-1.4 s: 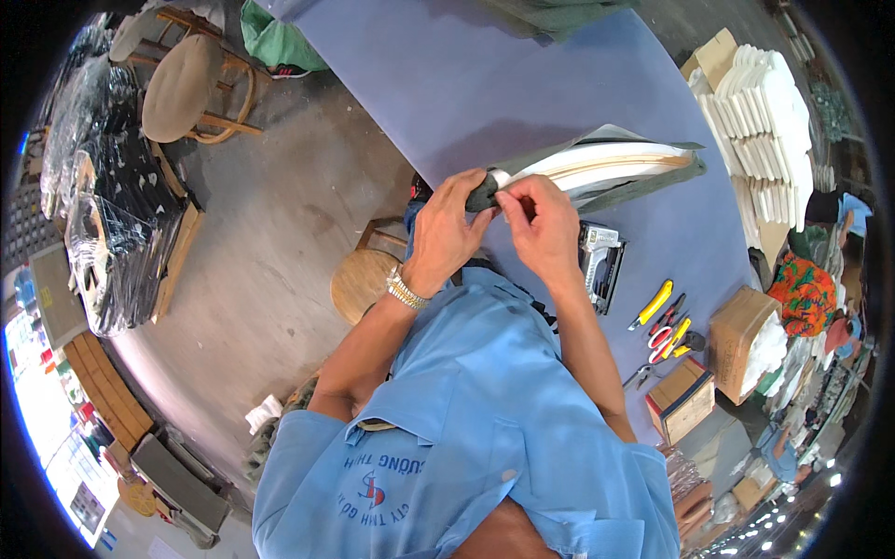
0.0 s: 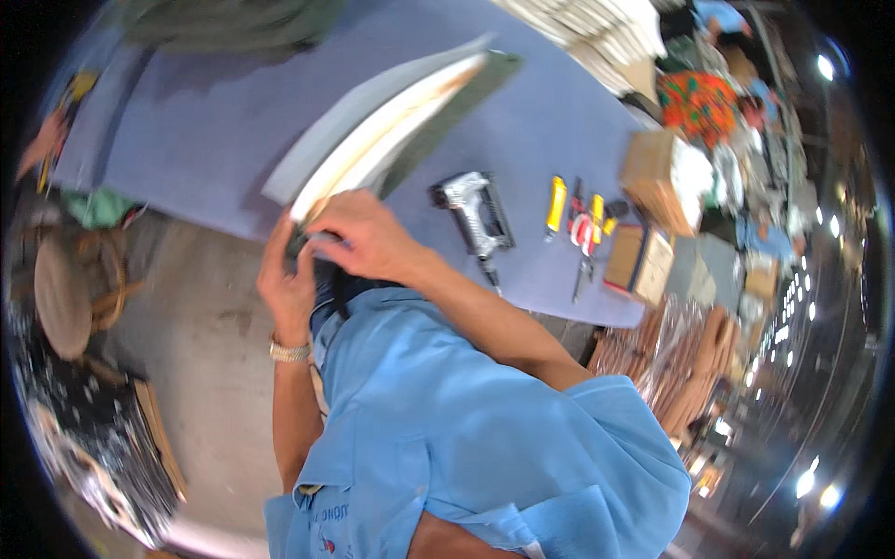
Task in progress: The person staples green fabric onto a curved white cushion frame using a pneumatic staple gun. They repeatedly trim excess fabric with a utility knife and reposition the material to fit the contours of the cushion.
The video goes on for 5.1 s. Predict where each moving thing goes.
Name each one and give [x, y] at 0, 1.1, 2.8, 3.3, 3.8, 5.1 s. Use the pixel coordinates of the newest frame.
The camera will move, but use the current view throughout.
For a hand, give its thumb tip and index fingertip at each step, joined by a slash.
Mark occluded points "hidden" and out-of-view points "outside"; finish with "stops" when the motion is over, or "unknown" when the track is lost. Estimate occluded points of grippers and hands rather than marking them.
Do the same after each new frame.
curved cushion with green fabric cover: [385, 133] [399, 194] [438, 253] [451, 247] [459, 235] [414, 233]
yellow utility knife: [555, 205] [555, 205] [555, 205] [555, 205] [555, 200] [523, 170]
left hand: [307, 246]/[289, 218] [442, 157]/[436, 120] [473, 203]/[471, 198] [463, 205]/[461, 208] [471, 228]/[473, 214] [479, 228]/[483, 209]
right hand: [315, 248]/[316, 234] [419, 203]/[410, 212] [471, 211]/[478, 207] [474, 204]/[479, 201] [554, 200]/[559, 201] [492, 200]/[499, 188]

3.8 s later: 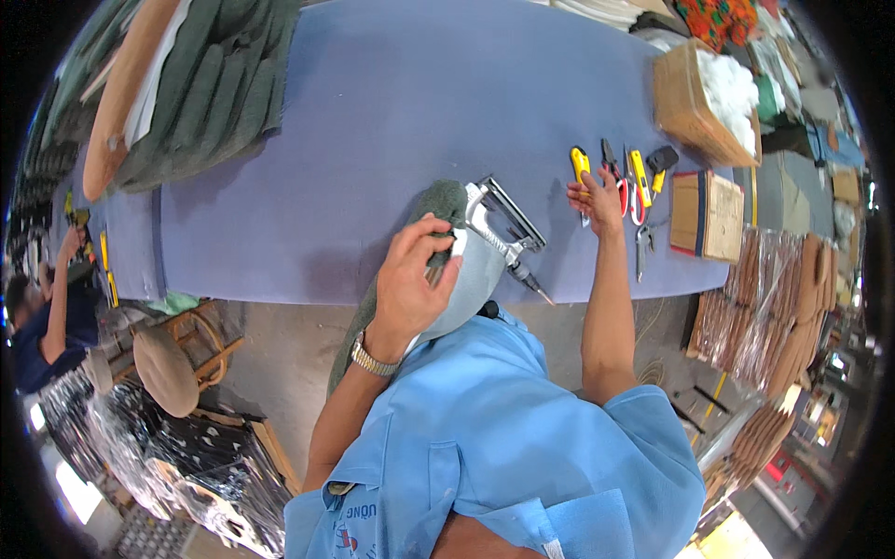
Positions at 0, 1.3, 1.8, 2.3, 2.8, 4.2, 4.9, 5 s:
curved cushion with green fabric cover: [441, 273] [394, 285] [427, 288] [417, 299] [441, 279] [427, 267] [435, 265] [436, 265]
yellow utility knife: [580, 170] [481, 181] [491, 180] [372, 215] [412, 222] [418, 248] [426, 241] [428, 241]
left hand: [453, 260]/[448, 246] [461, 257]/[456, 239] [429, 224]/[425, 219] [373, 205]/[389, 184] [421, 243]/[401, 200] [415, 277]/[401, 220] [421, 278]/[408, 227] [423, 275]/[410, 225]
right hand: [578, 172]/[589, 168] [465, 224]/[469, 208] [474, 217]/[477, 190] [438, 250]/[442, 203] [455, 229]/[463, 225] [441, 222]/[452, 219] [449, 221]/[459, 219] [451, 220]/[460, 219]

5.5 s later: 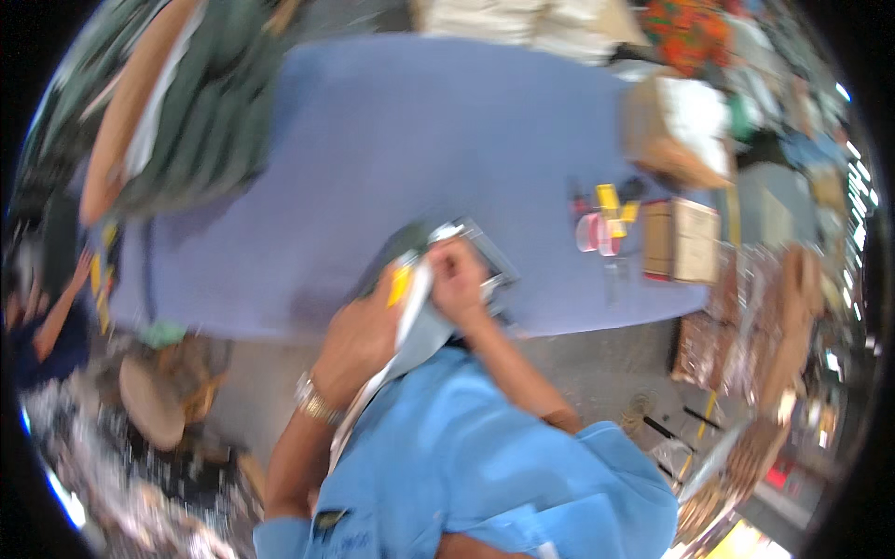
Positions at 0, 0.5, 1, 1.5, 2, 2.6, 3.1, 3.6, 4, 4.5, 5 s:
curved cushion with green fabric cover: [411, 310] [396, 313] [345, 330] [378, 330] [405, 322] [395, 337] [395, 330] [386, 338] [387, 336] [387, 331] [400, 333]
yellow utility knife: [400, 284] [378, 304] [403, 300] [441, 242] [453, 268] [424, 309] [439, 322] [418, 314] [417, 311] [416, 311] [426, 313]
left hand: [395, 308]/[387, 265] [379, 309]/[364, 268] [413, 330]/[388, 274] [394, 284]/[376, 254] [399, 260]/[402, 248] [410, 284]/[407, 280] [395, 269]/[398, 272] [399, 272]/[398, 261] [397, 275]/[398, 262] [390, 266]/[389, 260] [400, 267]/[397, 265]
right hand: [422, 258]/[428, 259] [418, 245]/[421, 246] [407, 301]/[410, 282] [415, 245]/[419, 235] [434, 251]/[438, 249] [417, 299]/[426, 295] [431, 308]/[443, 300] [413, 293]/[426, 290] [410, 292]/[422, 288] [405, 294]/[421, 283] [414, 294]/[424, 287]

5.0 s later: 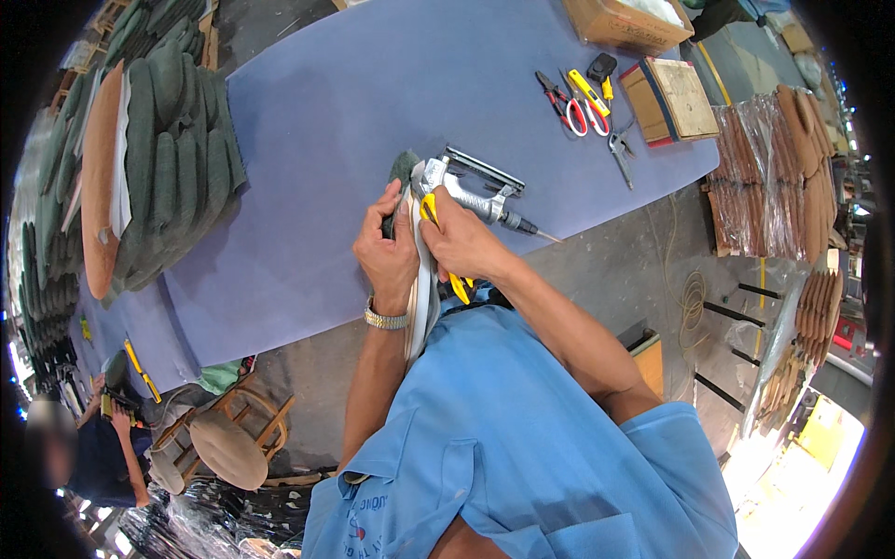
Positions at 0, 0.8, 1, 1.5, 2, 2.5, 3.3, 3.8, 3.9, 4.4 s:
curved cushion with green fabric cover: [421, 266] [417, 263] [416, 262] [415, 262] [419, 263] [416, 265] [395, 247] [275, 166] [304, 192] [328, 249]
yellow utility knife: [436, 231] [440, 237] [439, 236] [437, 233] [439, 233] [449, 241] [510, 133] stops
left hand: [401, 204]/[398, 204] [389, 200]/[391, 203] [388, 198]/[390, 200] [383, 198]/[384, 199] [398, 203]/[396, 200] [405, 211]/[402, 202] [392, 223]/[346, 178] [222, 214]/[205, 210] [230, 248]/[224, 242] [283, 323]/[283, 310]
right hand: [423, 224]/[432, 217] [422, 231]/[433, 222] [422, 226]/[433, 220] [420, 224]/[429, 220] [424, 227]/[431, 221] [434, 226]/[436, 217] [396, 186]/[400, 166] [306, 238]/[274, 173] [315, 242]/[284, 194] [297, 239]/[310, 225]

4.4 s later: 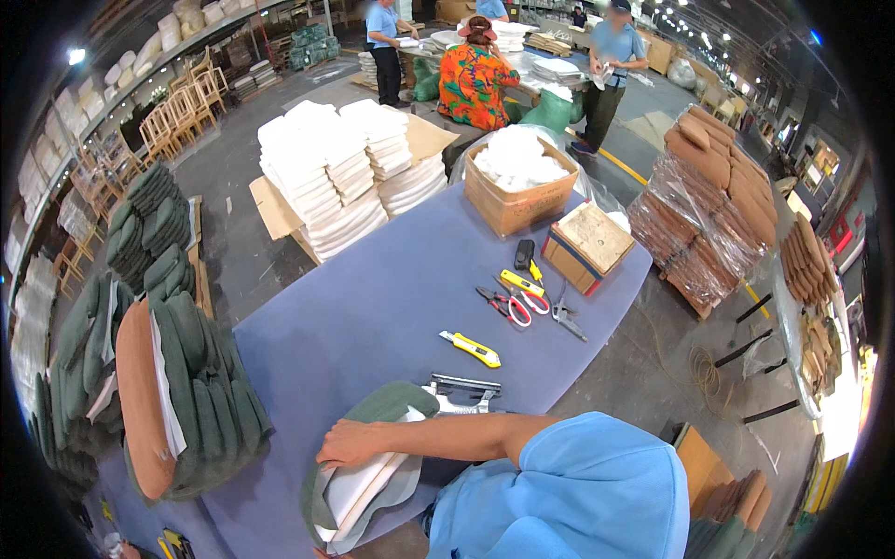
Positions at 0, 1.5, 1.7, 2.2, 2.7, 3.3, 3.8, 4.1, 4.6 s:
curved cushion with green fabric cover: [366, 468] [349, 394] [353, 405] [346, 388] [347, 381] [337, 389] [353, 377] [353, 398] [355, 427]
left hand: [335, 526]/[332, 518] [354, 476]/[325, 471] [368, 473]/[339, 461] [355, 470]/[331, 454] [358, 468]/[336, 457] [355, 475]/[332, 457] [370, 473]/[347, 455] [376, 460]/[346, 446] [379, 449]/[348, 447]
right hand: [340, 462]/[348, 450] outside outside unknown

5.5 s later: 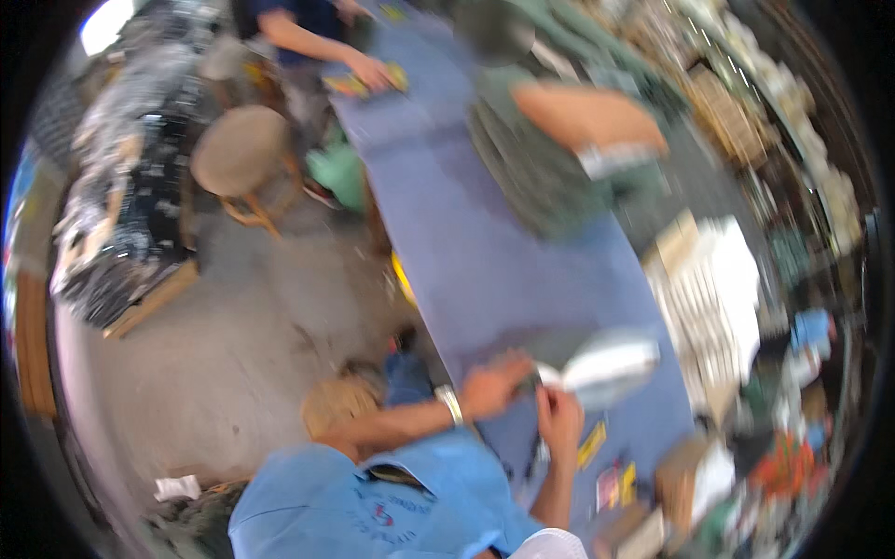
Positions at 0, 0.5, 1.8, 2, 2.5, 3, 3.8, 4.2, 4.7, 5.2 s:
curved cushion with green fabric cover: [587, 366] [582, 351] [592, 328] [587, 334] [583, 343] [586, 355] stops
silver pneumatic staple gun: [555, 428] [555, 428] [555, 428] [555, 428] [555, 428] [553, 437] [565, 440] [548, 414] [549, 408] [539, 405]
left hand: [520, 395]/[529, 363] [524, 386]/[531, 350] [507, 354]/[520, 328] [511, 363]/[507, 327] [512, 363]/[500, 328] [522, 375]/[513, 336] [526, 384]/[520, 340] [514, 381]/[524, 336] [512, 389]/[527, 339] [509, 380]/[530, 334]
right hand: [539, 393]/[542, 394] [547, 380]/[549, 375] [524, 346]/[525, 361] [522, 353]/[523, 367] [523, 361]/[519, 368] [548, 439]/[567, 432] [542, 442]/[557, 429] [525, 426]/[540, 410] [532, 418]/[542, 401] [518, 416]/[535, 395]

